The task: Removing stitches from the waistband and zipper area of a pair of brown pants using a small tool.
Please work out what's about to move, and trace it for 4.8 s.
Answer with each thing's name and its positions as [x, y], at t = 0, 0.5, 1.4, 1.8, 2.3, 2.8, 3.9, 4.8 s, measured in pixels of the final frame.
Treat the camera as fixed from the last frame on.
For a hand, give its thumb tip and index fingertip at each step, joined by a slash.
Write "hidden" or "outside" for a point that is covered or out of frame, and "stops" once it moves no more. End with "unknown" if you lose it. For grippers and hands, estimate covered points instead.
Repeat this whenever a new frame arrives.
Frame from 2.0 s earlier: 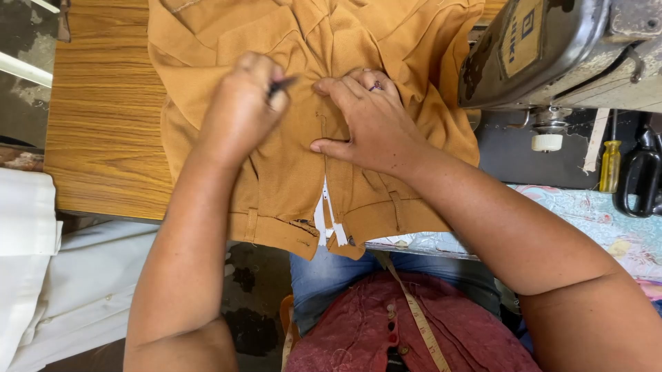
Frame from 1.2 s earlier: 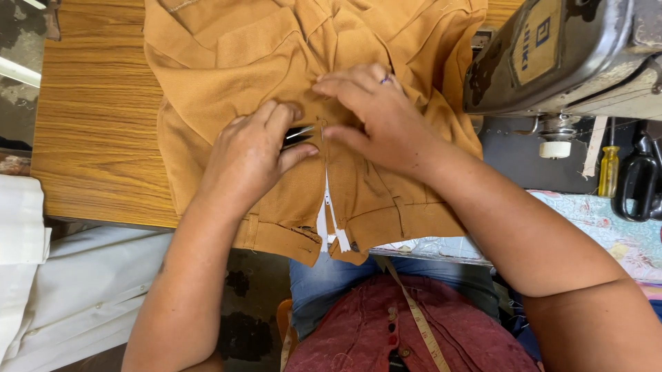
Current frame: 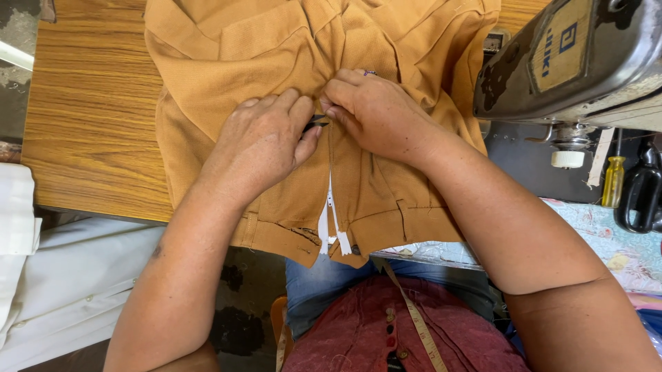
black thread snips: [314, 122] [320, 121] [313, 119] [313, 117] [313, 119] [315, 119] [311, 160] [312, 211]
left hand: [318, 129]/[298, 122] [320, 128]/[305, 118] [315, 127]/[294, 123] [318, 126]/[298, 115] [316, 130]/[300, 121] [319, 129]/[303, 122] [308, 167]/[318, 135] [306, 213]/[304, 199]
right hand: [329, 108]/[334, 111] [327, 105]/[337, 109] [326, 108]/[335, 109] [328, 107]/[337, 109] [332, 118]/[336, 110] [328, 111]/[336, 109] [332, 104]/[329, 104] [334, 136]/[321, 129]

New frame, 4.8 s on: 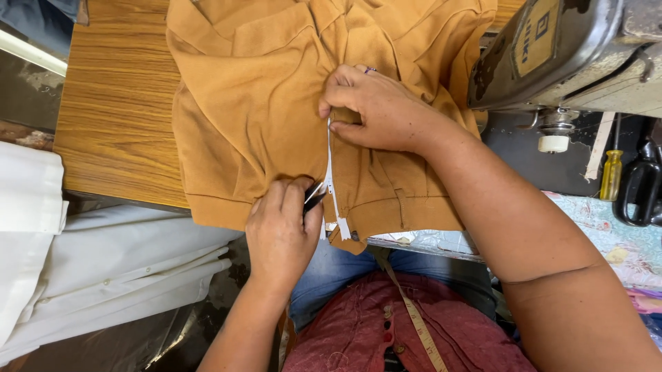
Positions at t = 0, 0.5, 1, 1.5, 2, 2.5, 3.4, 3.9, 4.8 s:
brown pants with white zipper: [326, 109] [329, 111] [328, 111] [327, 107] [329, 107] [327, 109] [326, 109] [326, 137] [321, 115]
black thread snips: [314, 196] [339, 215] [340, 216] [296, 124] [314, 107] [321, 109] [306, 99] [308, 222] [339, 235]
left hand: [309, 199]/[307, 185] [309, 213]/[321, 204] [314, 213]/[324, 203] [312, 122]/[311, 118] [323, 114]/[320, 114] [321, 118]/[317, 113] [324, 111]/[306, 105] [334, 217]/[307, 202] [311, 225]/[326, 210]
right hand: [336, 126]/[324, 119] [329, 109]/[319, 111] [325, 113]/[324, 103] [323, 150]/[321, 99] [323, 153]/[321, 62] [323, 152]/[325, 34] [320, 149]/[326, 34] [322, 150]/[333, 93] [331, 105]/[323, 89]

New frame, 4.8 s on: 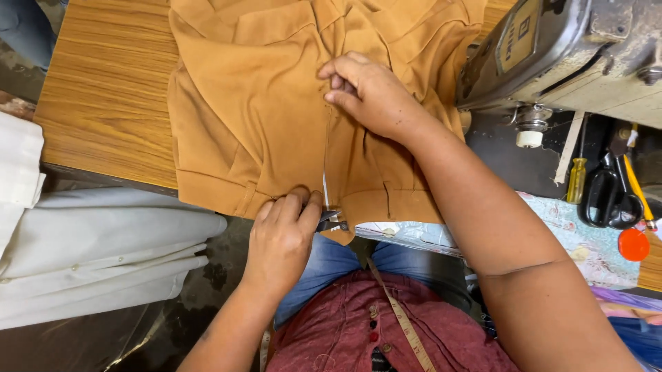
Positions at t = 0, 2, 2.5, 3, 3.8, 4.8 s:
brown pants with white zipper: [319, 103] hidden hidden [230, 182] [296, 114] [300, 102]
black thread snips: [329, 220] hidden hidden [321, 232] [329, 231] [326, 224]

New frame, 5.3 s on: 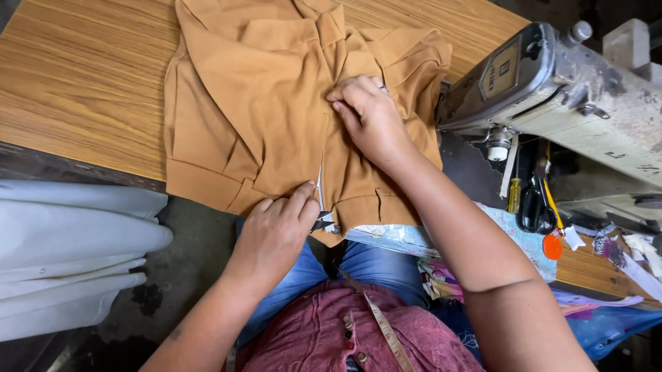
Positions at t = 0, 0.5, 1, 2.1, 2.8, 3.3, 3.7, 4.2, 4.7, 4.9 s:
brown pants with white zipper: [302, 112] [306, 115] [306, 115] [308, 114] [316, 112] [321, 113] stops
black thread snips: [322, 219] [324, 221] [323, 220] [323, 221] [319, 210] [318, 158] [318, 156] [324, 112] stops
left hand: [306, 206]/[308, 206] [303, 212]/[311, 206] [307, 211]/[311, 207] [306, 211]/[312, 206] [303, 215]/[309, 202] [321, 167]/[322, 146] [328, 167]/[319, 148] [328, 122]/[313, 110] stops
right hand: [331, 104]/[329, 102] [327, 118]/[332, 119] [324, 113]/[321, 116] [329, 112]/[333, 112] [330, 117]/[332, 115] [330, 122]/[333, 118] [337, 112]/[337, 117] [335, 111]/[340, 110] stops

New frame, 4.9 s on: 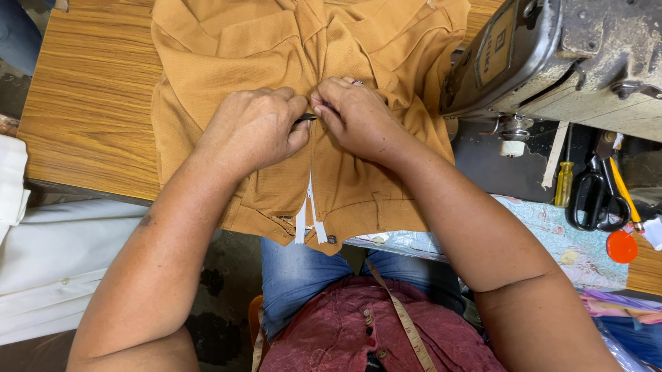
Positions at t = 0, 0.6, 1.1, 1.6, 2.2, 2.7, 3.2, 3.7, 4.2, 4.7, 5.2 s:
brown pants with white zipper: [303, 116] [304, 116] [299, 132] [295, 118] [281, 120] [288, 118] [292, 115] [288, 122] [288, 146] [291, 155] [287, 162]
black thread snips: [306, 117] [290, 112] [292, 221] [304, 231] [303, 230] [292, 194] [292, 132] [288, 130] [280, 230] [293, 255] [275, 254]
left hand: [305, 123]/[292, 119] [308, 126]/[284, 111] [305, 221]/[288, 196] [287, 210]/[287, 207] [276, 211]/[286, 214] [275, 204]/[283, 191] [280, 136]/[294, 130] [287, 126]/[300, 114] [294, 222]/[278, 207] [274, 237]/[293, 216] [257, 227]/[283, 215]
right hand: [315, 110]/[319, 109] [322, 98]/[322, 103] [307, 111]/[312, 109] [299, 114]/[296, 69] [302, 140]/[296, 130] [303, 163]/[300, 134] [309, 166]/[301, 132] [306, 168]/[301, 131] [308, 167]/[301, 132] [300, 204]/[303, 131] [298, 206]/[302, 131]

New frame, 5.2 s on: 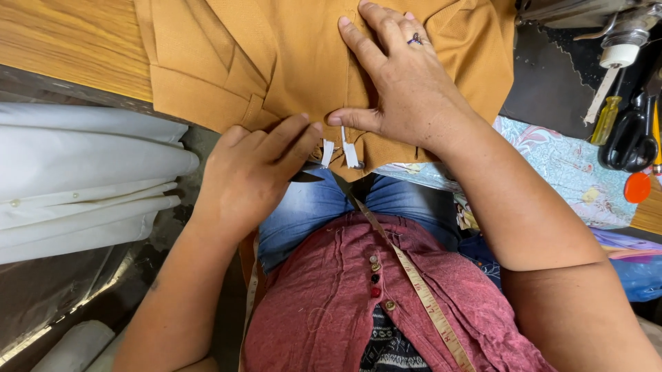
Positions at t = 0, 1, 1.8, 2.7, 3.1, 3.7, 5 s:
brown pants with white zipper: [326, 60] [324, 28] [325, 32] [334, 37] [329, 33] [332, 20] outside
black thread snips: [305, 176] hidden [322, 144] [342, 144] [339, 145] [303, 146] outside
left hand: [283, 142]/[317, 128] [319, 117]/[337, 106] [305, 115]/[316, 105] [318, 117]/[340, 103] [310, 115]/[338, 106] [282, 118]/[317, 95] [239, 3]/outside
right hand: [329, 122]/[345, 21] [343, 91]/outside [341, 90]/outside [340, 92]/outside [377, 95]/[367, 68] [394, 111]/[388, 93] outside

